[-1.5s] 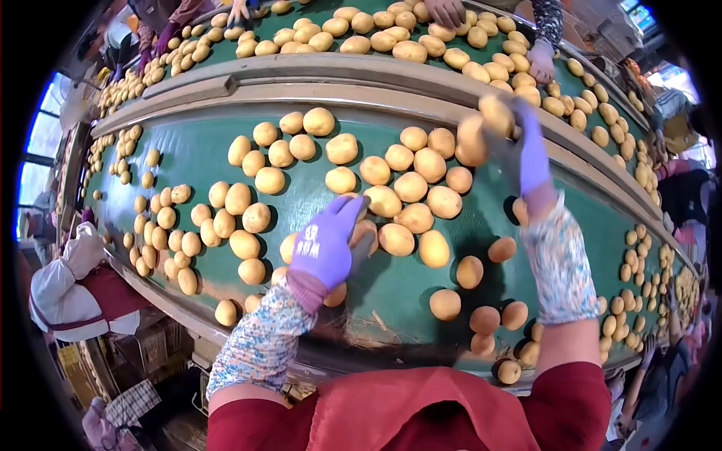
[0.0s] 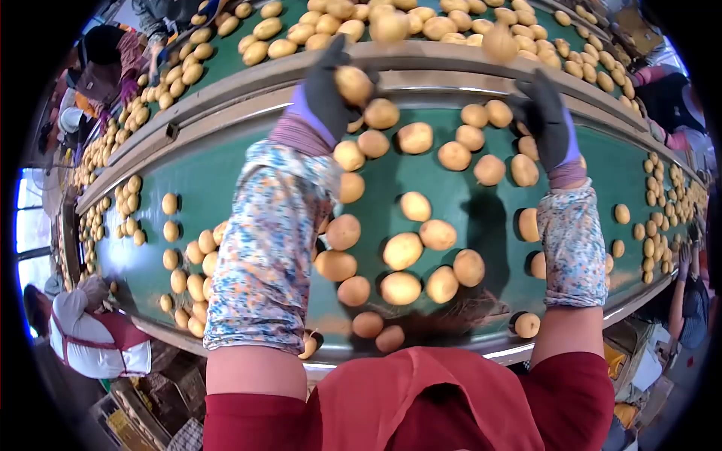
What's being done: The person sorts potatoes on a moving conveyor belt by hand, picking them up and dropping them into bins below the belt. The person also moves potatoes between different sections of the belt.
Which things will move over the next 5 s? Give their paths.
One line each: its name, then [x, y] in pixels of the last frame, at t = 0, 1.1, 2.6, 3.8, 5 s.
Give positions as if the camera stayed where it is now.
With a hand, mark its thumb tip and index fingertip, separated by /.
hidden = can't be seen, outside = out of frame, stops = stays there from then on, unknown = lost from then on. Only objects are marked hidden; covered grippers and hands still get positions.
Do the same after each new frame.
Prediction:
blemished yellow potato: [353, 85] [218, 436] hidden hidden hidden
round yellow potato: hidden hidden [130, 239] [130, 239] [110, 232]
left hand: [367, 92]/[357, 65] [229, 425]/[222, 418] [145, 291]/[135, 277] [131, 302]/[123, 289] [135, 315]/[129, 300]
right hand: [514, 120]/[509, 98] [351, 310]/[346, 281] [219, 234]/[230, 209] [178, 286]/[174, 276] [105, 242]/[108, 227]

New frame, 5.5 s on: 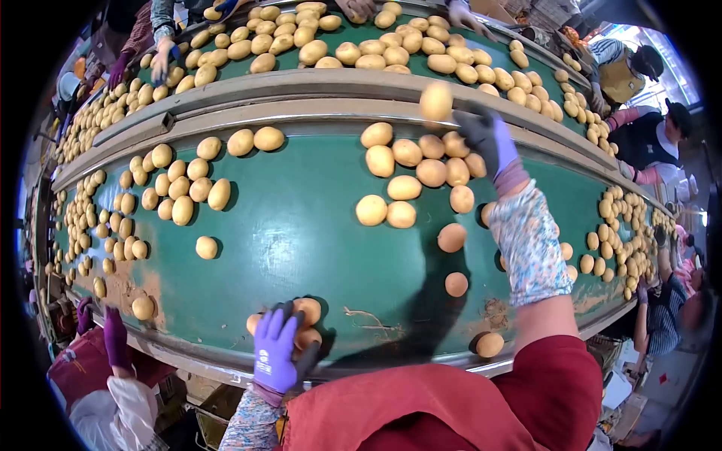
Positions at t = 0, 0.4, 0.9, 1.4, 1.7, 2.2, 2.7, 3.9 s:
large yellow potato: [183, 210] [183, 210] [183, 210] [183, 210] [155, 177] hidden hidden hidden
left hand: [311, 344]/[298, 312] [303, 343]/[308, 317] [209, 306]/[206, 281] [195, 314]/[187, 288] [175, 323]/[170, 300] [150, 323]/[143, 302] [137, 313]/[128, 292] [104, 241]/[104, 222]
right hand: [452, 135]/[455, 121] [410, 213]/[401, 181] [303, 155]/[295, 126] [180, 195]/[173, 186] [144, 182]/[150, 174] [202, 183]/[200, 158] [128, 268]/[126, 265] [114, 233]/[111, 214]

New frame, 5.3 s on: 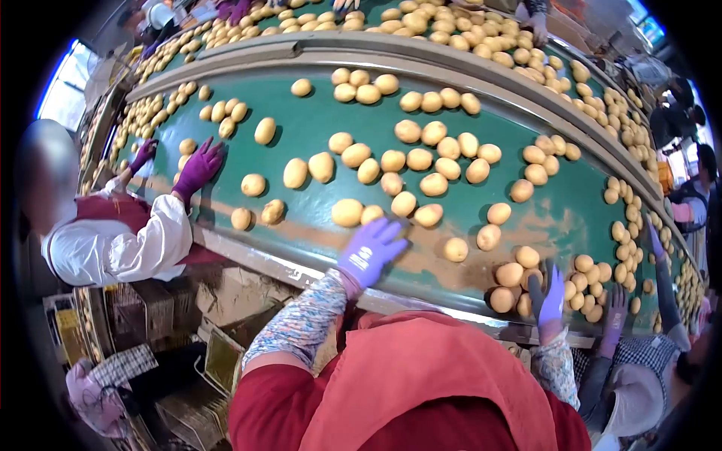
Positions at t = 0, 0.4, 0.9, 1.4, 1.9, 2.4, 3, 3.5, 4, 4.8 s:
blemished yellow potato: hidden hidden hidden hidden [323, 219] [314, 435] hidden hidden hidden hidden
left hand: [386, 256]/[405, 240] [311, 181]/[297, 158] [305, 143]/[303, 154] [358, 196]/[369, 172] [277, 206]/[287, 182] [296, 231]/[312, 208] [192, 198]/[197, 180] [169, 222]/[164, 203] [166, 208]/[164, 192] [146, 199]/[147, 186]
right hand: [532, 278]/[545, 261] [422, 264]/[429, 232] [368, 242]/[367, 222] [371, 157]/[372, 149] [334, 221]/[329, 200] [330, 439]/[334, 441] [276, 260]/[287, 246] [233, 186]/[235, 164] [230, 113]/[238, 107] [201, 138]/[203, 116]

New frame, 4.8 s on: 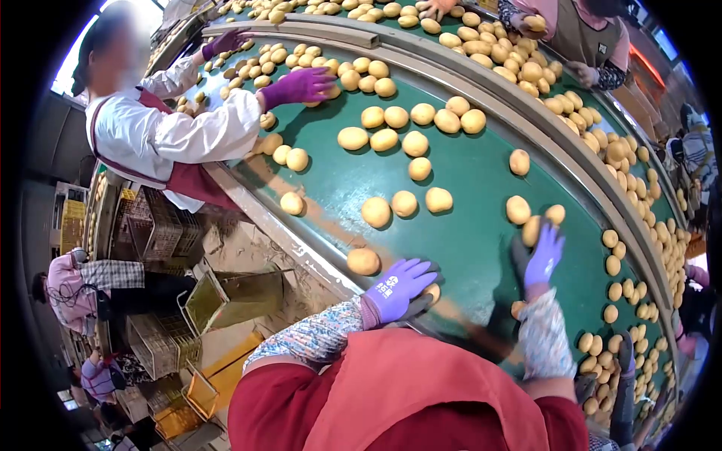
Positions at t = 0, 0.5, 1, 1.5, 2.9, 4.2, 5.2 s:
left hand: [430, 299]/[439, 277] [333, 213]/[336, 189] [302, 229]/[310, 211] [283, 164]/[283, 141] [233, 107]/[240, 94] [211, 126]/[219, 114] [196, 107]/[199, 96]
right hand: [524, 242]/[544, 221] [427, 315]/[440, 298] [331, 139]/[334, 118] [380, 100]/[386, 100] [338, 73]/[335, 61] [271, 54]/[280, 49] [245, 75]/[247, 67]

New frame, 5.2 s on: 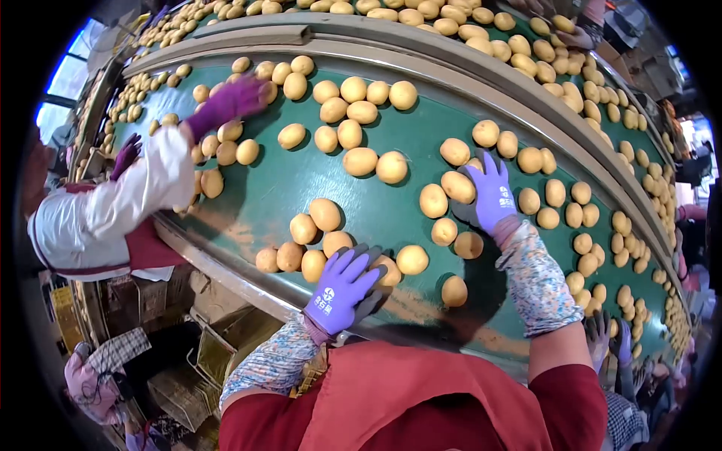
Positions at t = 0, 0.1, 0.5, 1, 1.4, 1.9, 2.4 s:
large oval yellow potato: [458, 187] [458, 186] [488, 47] hidden hidden hidden hidden
round yellow potato: hidden hidden hidden hidden [322, 97] [310, 41] hidden
round tan potato: hidden hidden hidden hidden hidden [301, 111] [260, 77]
left hand: [378, 293]/[383, 269] [381, 306]/[388, 279] [324, 278]/[342, 264] [241, 209]/[233, 187] [273, 242]/[275, 218] [172, 190]/[165, 175] [137, 187]/[134, 180]
right hand: [466, 191]/[463, 168] [461, 193]/[460, 171] [462, 95]/[486, 66] [419, 72]/[424, 77] [316, 101]/[321, 86] [306, 71]/[307, 63] [252, 84]/[263, 75]

